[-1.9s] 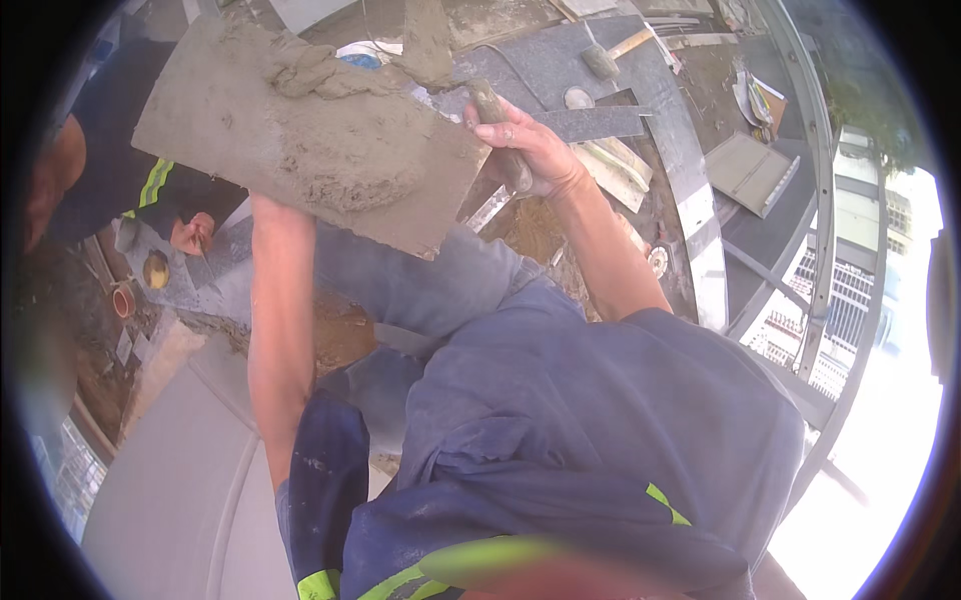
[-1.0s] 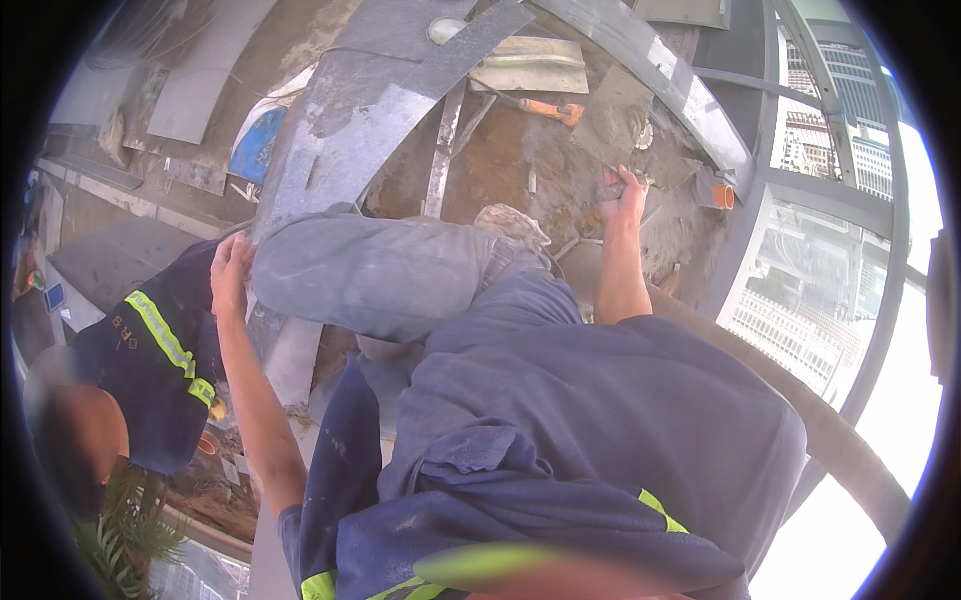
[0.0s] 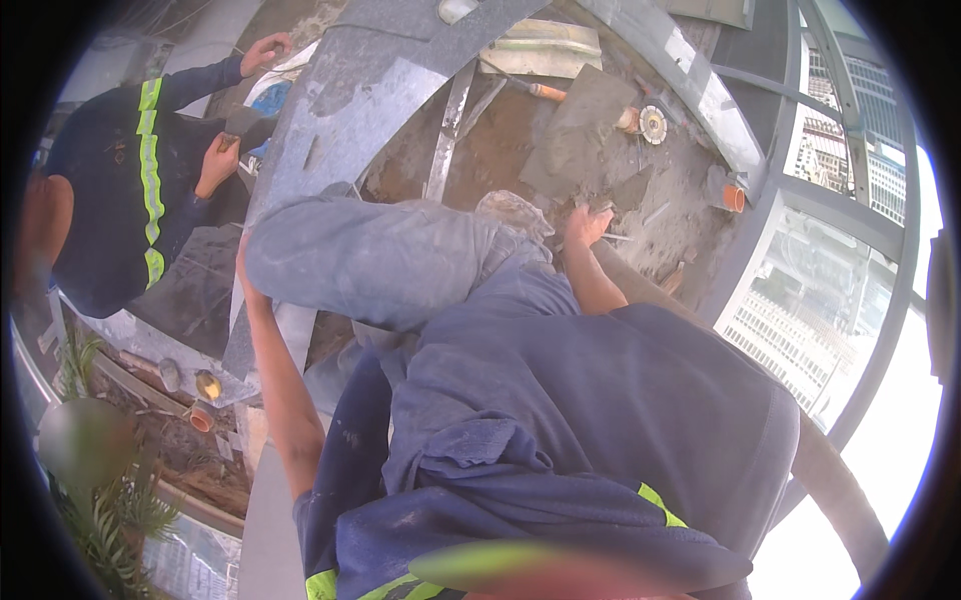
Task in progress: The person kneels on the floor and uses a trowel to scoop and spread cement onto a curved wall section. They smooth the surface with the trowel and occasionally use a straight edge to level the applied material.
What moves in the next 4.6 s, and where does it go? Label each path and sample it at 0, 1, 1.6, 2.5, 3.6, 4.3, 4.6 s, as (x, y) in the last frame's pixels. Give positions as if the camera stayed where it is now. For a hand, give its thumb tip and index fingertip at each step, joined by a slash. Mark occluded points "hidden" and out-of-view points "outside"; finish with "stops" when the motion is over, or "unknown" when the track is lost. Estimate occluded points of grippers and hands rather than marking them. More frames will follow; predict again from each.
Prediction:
long gray granite strip: (348, 138) (252, 246) (206, 306) (198, 446) (524, 557) (437, 475) (434, 457)
left hand: (260, 243)/(261, 229) (284, 278)/(266, 255) (243, 307)/(203, 287) (309, 420)/(269, 452) (530, 441)/(523, 437) (542, 421)/(530, 414) (541, 410)/(531, 406)
right hand: (587, 206)/(601, 205) (439, 61)/(437, 68) outside unknown

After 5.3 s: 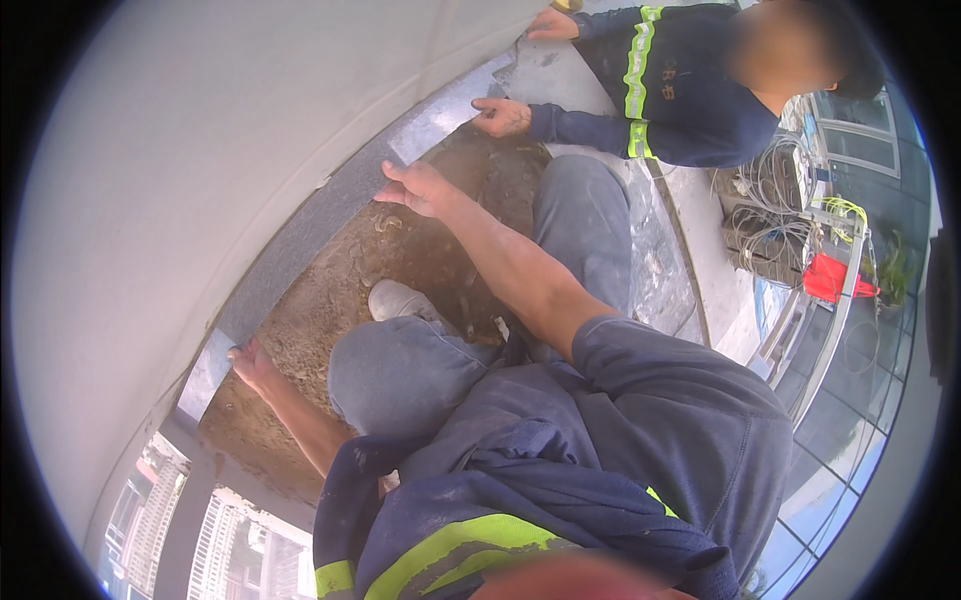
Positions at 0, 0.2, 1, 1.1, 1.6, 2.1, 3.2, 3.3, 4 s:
long gray granite strip: (318, 220) (317, 219) (330, 207) (326, 211) (304, 226) (288, 247) (331, 212) (343, 195) (342, 178)
left hand: (227, 346)/(229, 331) (226, 350)/(230, 335) (223, 335)/(244, 342) (219, 333)/(238, 341) (224, 322)/(244, 331) (227, 333)/(244, 339) (284, 276)/(295, 280) (283, 262)/(295, 270) (268, 257)/(277, 260)
right hand: (383, 160)/(386, 174) (383, 160)/(389, 174) (440, 117)/(445, 129) (439, 118)/(443, 128) (452, 101)/(465, 84) (456, 96)/(478, 70) (438, 107)/(458, 70) (448, 108)/(468, 72) (523, 67)/(513, 49)

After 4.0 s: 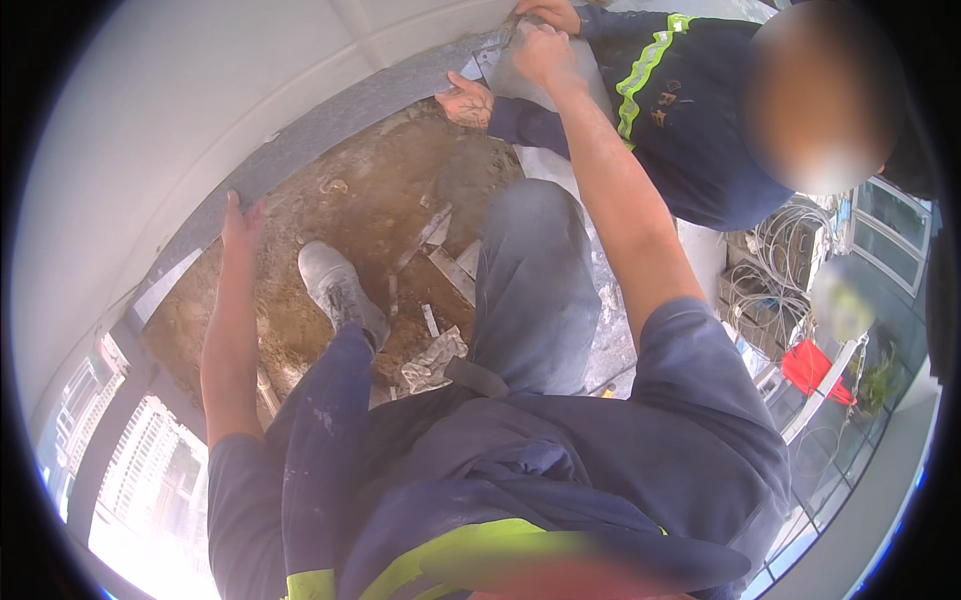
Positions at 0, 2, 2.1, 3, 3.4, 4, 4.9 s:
long gray granite strip: (323, 127) (310, 144) (305, 145) (312, 134) stops
left hand: (232, 191)/(244, 194) (336, 123)/(350, 132) (341, 121)/(355, 129) (369, 103)/(377, 104) (374, 101)/(378, 106) stops
right hand: (523, 53)/(521, 31) (528, 44)/(537, 30) (526, 42)/(534, 28) (522, 38)/(516, 12) (520, 31)/(518, 9) (518, 39)/(517, 15) (508, 40)/(521, 14)

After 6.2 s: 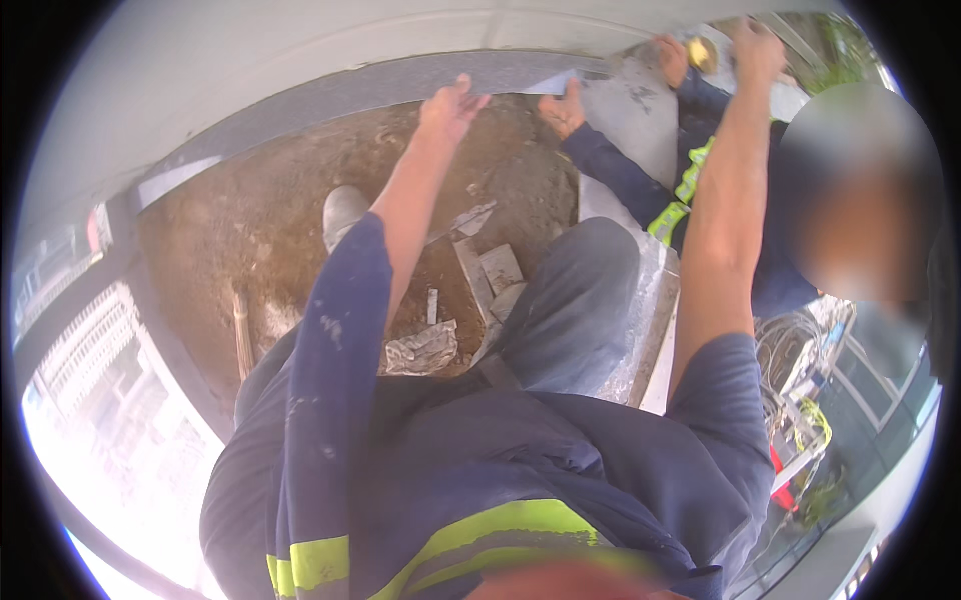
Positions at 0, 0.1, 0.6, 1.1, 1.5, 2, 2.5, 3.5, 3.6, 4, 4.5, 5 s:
long gray granite strip: (368, 87) (333, 96) (326, 96) (338, 93) (319, 102) (310, 99) (296, 100) (364, 90) (363, 90) (284, 111) (515, 84) (372, 81)
left hand: (462, 77)/(460, 84) (469, 76)/(466, 84) (481, 81)/(482, 87) (333, 142)/(341, 144) (208, 143)/(215, 160) (210, 137)/(218, 154) (208, 146)/(219, 153) (256, 136)/(250, 146) (254, 136)/(246, 150) (254, 130)/(258, 133) (252, 132)/(256, 134) (247, 133)/(249, 133)
right hand: (734, 16)/(749, 28) (745, 28)/(763, 44) (528, 93)/(521, 107) (525, 73)/(523, 82) (529, 76)/(527, 84) (536, 73)/(537, 79) (530, 69)/(533, 75) (508, 78)/(511, 87) (505, 78)/(509, 87) (522, 106)/(522, 111) (488, 275)/(503, 259) (462, 265)/(491, 248)

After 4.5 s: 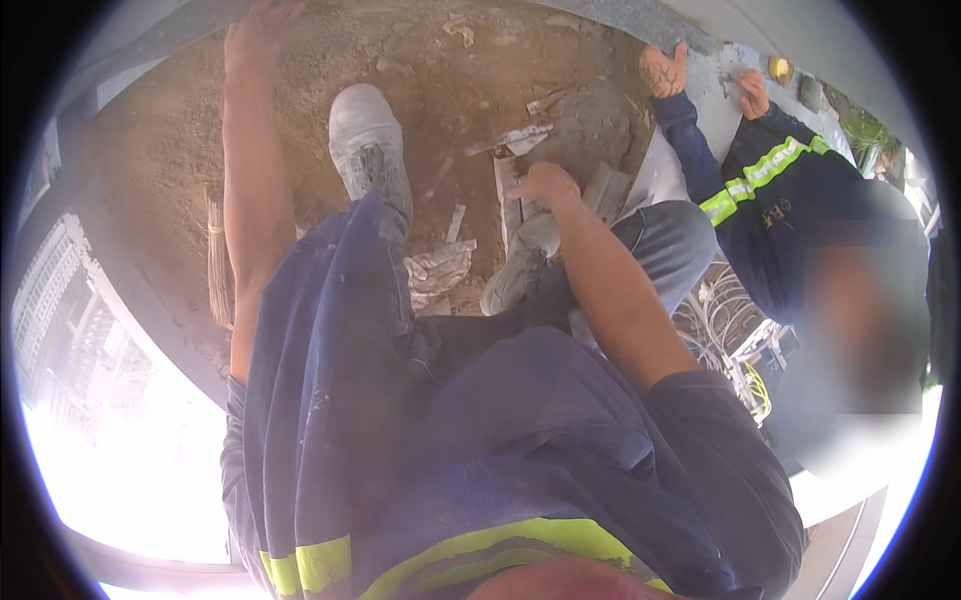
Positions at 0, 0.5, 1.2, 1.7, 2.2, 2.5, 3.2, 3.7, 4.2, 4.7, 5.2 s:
long gray granite strip: (601, 11) outside outside outside outside outside outside outside outside outside (212, 25)
small rectangular tile offcut: hidden hidden hidden hidden hidden hidden (381, 30) (470, 19) (453, 18) (493, 21) (501, 59)
left hand: (254, 6)/(253, 10) (248, 6)/(245, 9) (289, 40)/(289, 46) (297, 59)/(301, 62) (269, 29)/(272, 30) (254, 15)/(257, 16) (253, 4)/(256, 1) (249, 8)/(251, 15) (245, 6)/(251, 3) outside/(258, 0) (240, 27)/(249, 20)
right hand: (518, 195)/(531, 178) (490, 180)/(524, 166) (501, 181)/(527, 171) (508, 191)/(528, 160) (531, 198)/(551, 163) (550, 189)/(558, 166) (445, 22)/(442, 19) (522, 25)/(516, 21) (478, 58)/(486, 10) (494, 55)/(535, 25) (526, 75)/(542, 61)

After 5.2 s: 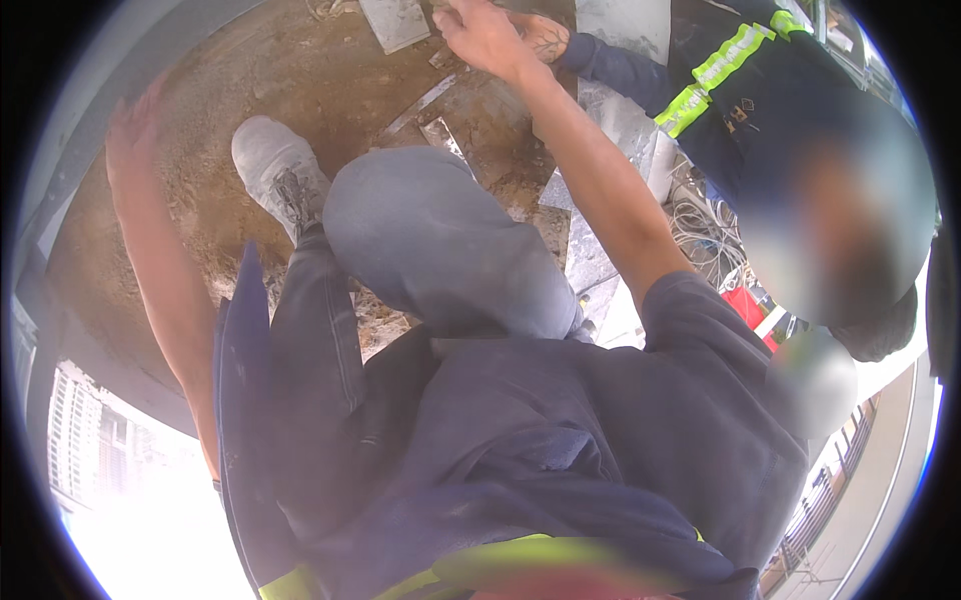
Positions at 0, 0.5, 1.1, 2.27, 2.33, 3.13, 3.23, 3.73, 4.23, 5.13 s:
long gray granite strip: (98, 112) (125, 65) (166, 27) (149, 40) (152, 37) (137, 46) (129, 51) (101, 74) hidden hidden
left hand: (123, 100)/(132, 87) (115, 102)/(135, 95) (143, 65)/(145, 65) (145, 69)/(151, 66) (145, 72)/(150, 68) (124, 85)/(121, 86) (129, 79)/(126, 79) (117, 88)/(122, 79) (120, 86)/(128, 72) (110, 111)/(117, 82)
right hand: (434, 25)/(449, 6) (466, 192)/(474, 181) outside outside outside outside outside outside outside unknown

